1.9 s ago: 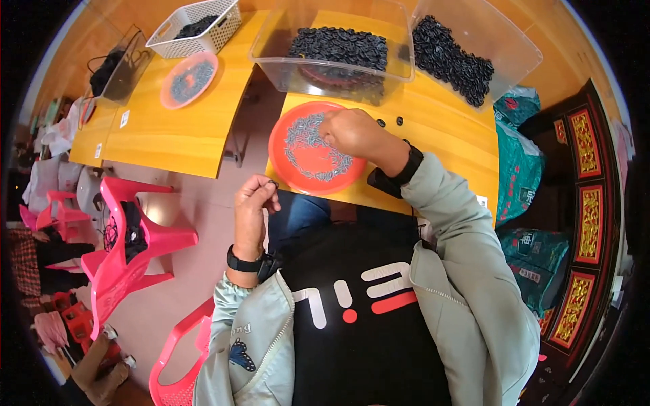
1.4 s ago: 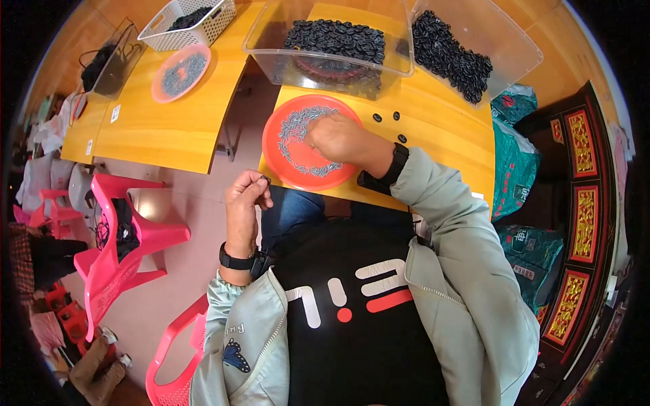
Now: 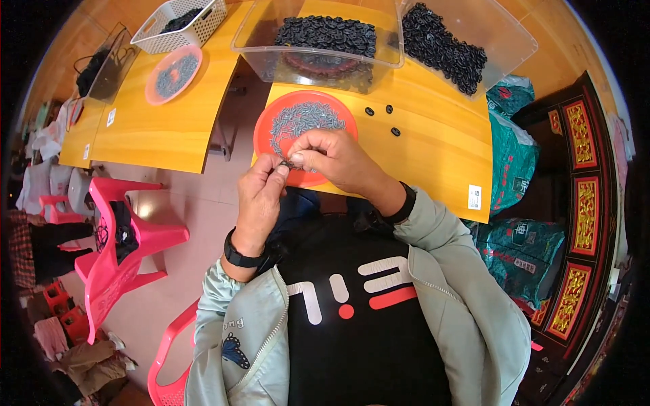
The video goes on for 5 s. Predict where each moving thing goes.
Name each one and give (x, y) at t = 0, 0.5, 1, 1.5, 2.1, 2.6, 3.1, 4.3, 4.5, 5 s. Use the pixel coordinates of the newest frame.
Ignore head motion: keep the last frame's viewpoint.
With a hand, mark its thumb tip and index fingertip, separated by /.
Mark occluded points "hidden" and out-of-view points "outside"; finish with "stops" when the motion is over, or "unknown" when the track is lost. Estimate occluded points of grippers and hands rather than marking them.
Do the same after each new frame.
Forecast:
small black plastic plunger: (283, 163) (283, 164) (283, 168) (284, 162) (277, 163) (279, 159) (278, 161) (165, 150) (176, 150) (215, 150)
black oval cord-lock shell: (389, 109) (389, 109) (389, 109) (389, 109) (392, 108) (398, 110) (369, 103) (365, 113) (382, 118) (378, 119)
left hand: (284, 167)/(286, 170) (284, 168)/(287, 171) (283, 170)/(288, 175) (279, 164)/(284, 169) (276, 166)/(281, 172) (279, 162)/(281, 170) (279, 162)/(279, 171) (160, 155)/(164, 153) (179, 138)/(180, 143) (173, 146)/(177, 139)
right hand: (297, 159)/(296, 160) (295, 164)/(295, 163) (295, 168)/(295, 168) (393, 101)/(390, 97) (395, 111)/(393, 106) (401, 112)/(400, 106) (375, 107)/(372, 100) (370, 119)/(369, 112) (386, 126)/(386, 119) (378, 132)/(374, 118)

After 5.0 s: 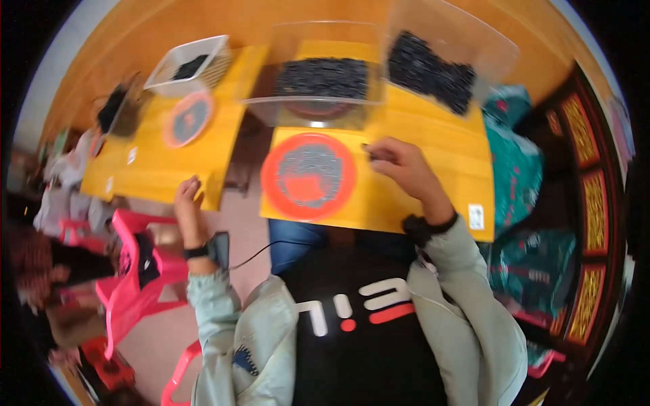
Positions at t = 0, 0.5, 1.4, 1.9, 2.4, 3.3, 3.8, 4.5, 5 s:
small black plastic plunger: (230, 189) (286, 193) (296, 194) (299, 193) (304, 195) (304, 197) (292, 195) (297, 199) (296, 200)
black oval cord-lock shell: (372, 156) (338, 174) (327, 180) (327, 176) (327, 178) (323, 182) (319, 172) (314, 183) (314, 185)
left hand: (194, 184)/(197, 177) (281, 196)/(287, 196) (292, 195)/(298, 198) (294, 195)/(300, 198) (299, 196)/(305, 200) (301, 199)/(305, 202) (288, 198)/(293, 199) (290, 200)/(297, 201) (291, 202)/(297, 204)
right hand: (375, 168)/(370, 155) (339, 186)/(331, 167) (330, 191)/(321, 180) (329, 186)/(322, 171) (337, 183)/(326, 170) (336, 185)/(328, 177) (325, 183)/(316, 167) (318, 193)/(308, 178) (318, 192)/(308, 179)

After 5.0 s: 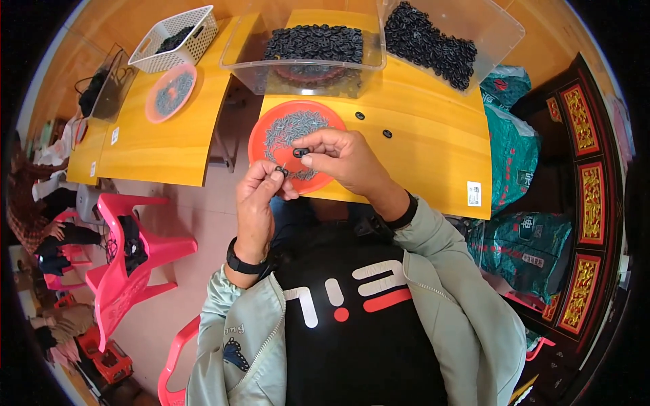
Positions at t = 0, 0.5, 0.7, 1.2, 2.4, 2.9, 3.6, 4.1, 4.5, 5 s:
black oval cord-lock shell: (301, 152) (295, 150) (312, 149) (308, 148) hidden (296, 149) (286, 165) stops
right hand: (305, 161)/(294, 147) (302, 159)/(299, 148) (314, 158)/(311, 147) (313, 153)/(310, 142) (306, 156)/(299, 142) (305, 150)/(291, 141) (293, 175)/(283, 157) (293, 177)/(284, 160) (302, 169)/(285, 158) (301, 168)/(283, 157)

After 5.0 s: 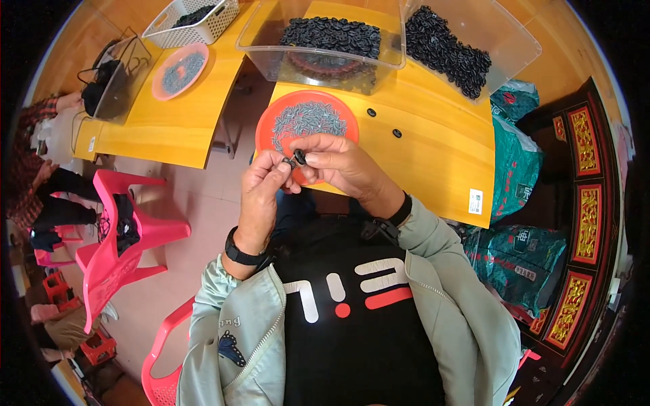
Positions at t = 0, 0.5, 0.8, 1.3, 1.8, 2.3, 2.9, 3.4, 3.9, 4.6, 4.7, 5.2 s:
small black plastic plunger: (288, 161) (292, 163) (291, 163) (289, 159) (292, 159) (294, 172) (294, 180) (303, 165) hidden hidden hidden hidden
black oval cord-lock shell: (300, 156) (301, 158) (297, 160) (294, 157) (296, 156) (297, 166) (297, 175) (307, 161) hidden hidden hidden hidden
black oval cord-lock shell: (397, 133) (397, 133) (397, 133) (397, 133) (397, 133) (397, 133) (397, 133) (397, 133) (397, 133) (397, 123) (398, 116) hidden
left hand: (284, 163)/(290, 168) (289, 167)/(291, 174) (289, 167)/(291, 174) (287, 162)/(292, 168) (288, 161)/(294, 167) (294, 173)/(287, 164) (295, 183)/(287, 172) (295, 174)/(292, 170) (287, 174)/(283, 174) (295, 174)/(290, 175) (295, 173)/(292, 176) (300, 167)/(297, 172)
right hand: (311, 159)/(293, 147) (309, 162)/(301, 154) (307, 162)/(298, 156) (299, 170)/(291, 153) (301, 170)/(294, 151) (305, 183)/(293, 160) (304, 188)/(295, 169) (313, 172)/(305, 156) (396, 55)/(397, 48) (398, 124)/(397, 122) (398, 118)/(397, 117) (368, 112)/(369, 109)

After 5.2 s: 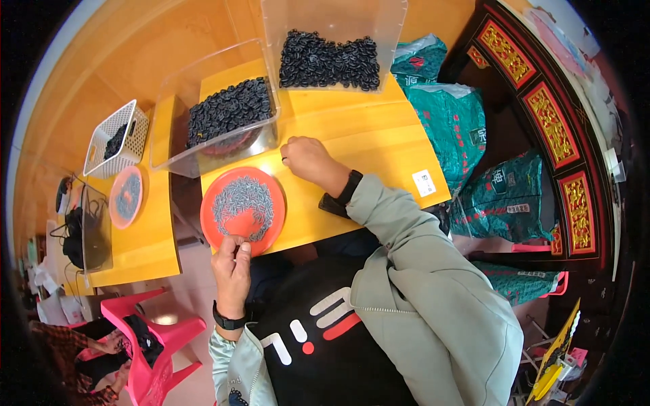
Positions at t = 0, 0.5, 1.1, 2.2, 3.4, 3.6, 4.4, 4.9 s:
black oval cord-lock shell: (284, 159) (303, 163) (302, 153) stops
black oval cord-lock shell: hidden hidden hidden (315, 151) hidden hidden (318, 174) (318, 174)
small black plastic plunger: hidden hidden hidden (302, 143) (276, 198) (272, 217) (263, 226) (256, 224)
left hand: (244, 245)/(245, 249) (264, 222)/(268, 225) (244, 235)/(246, 239) (247, 239)/(249, 241) (256, 221)/(262, 224) (266, 222)/(269, 227) (262, 228)/(269, 232) (253, 226)/(260, 232)
right hand: (286, 161)/(286, 157) (306, 163)/(307, 162) (314, 63)/(321, 58) (309, 144)/(310, 144) (287, 198)/(288, 193) (285, 216)/(286, 212) (267, 222)/(263, 223) (267, 228)/(257, 220)

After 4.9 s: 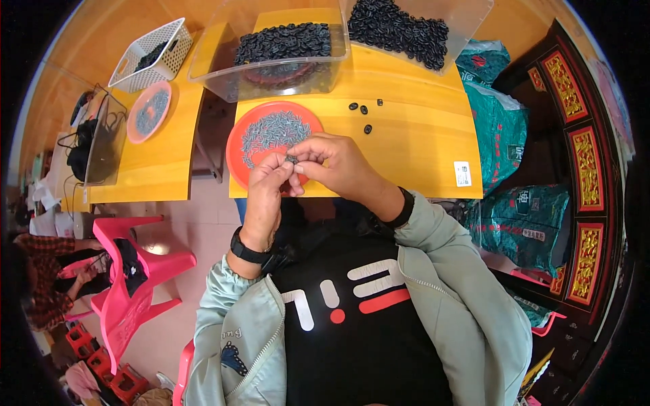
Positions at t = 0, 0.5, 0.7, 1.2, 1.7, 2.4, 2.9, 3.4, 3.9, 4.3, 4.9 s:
black oval cord-lock shell: (364, 110) (364, 110) (364, 110) (363, 109) (328, 126) (299, 159) (295, 165) (292, 174) stops
small black plastic plunger: (291, 159) (293, 166) (281, 166) (282, 173) (283, 171) (279, 172) (281, 173) (284, 175) (281, 174) (278, 174) (276, 174)
left hand: (287, 161)/(294, 169) (288, 166)/(296, 174) (277, 166)/(285, 174) (279, 173)/(286, 181) (278, 171)/(285, 178) (274, 172)/(283, 178) (277, 173)/(285, 180) (277, 174)/(288, 181) (273, 173)/(285, 180) stops
right hand: (302, 167)/(293, 156) (305, 172)/(302, 168) (330, 135)/(328, 131) (365, 111)/(364, 105) (334, 126)/(325, 122) (305, 167)/(292, 155) (304, 166)/(293, 157) (298, 174)/(289, 169) (299, 176)/(286, 164) (297, 178)/(289, 165) (300, 176)/(293, 168)

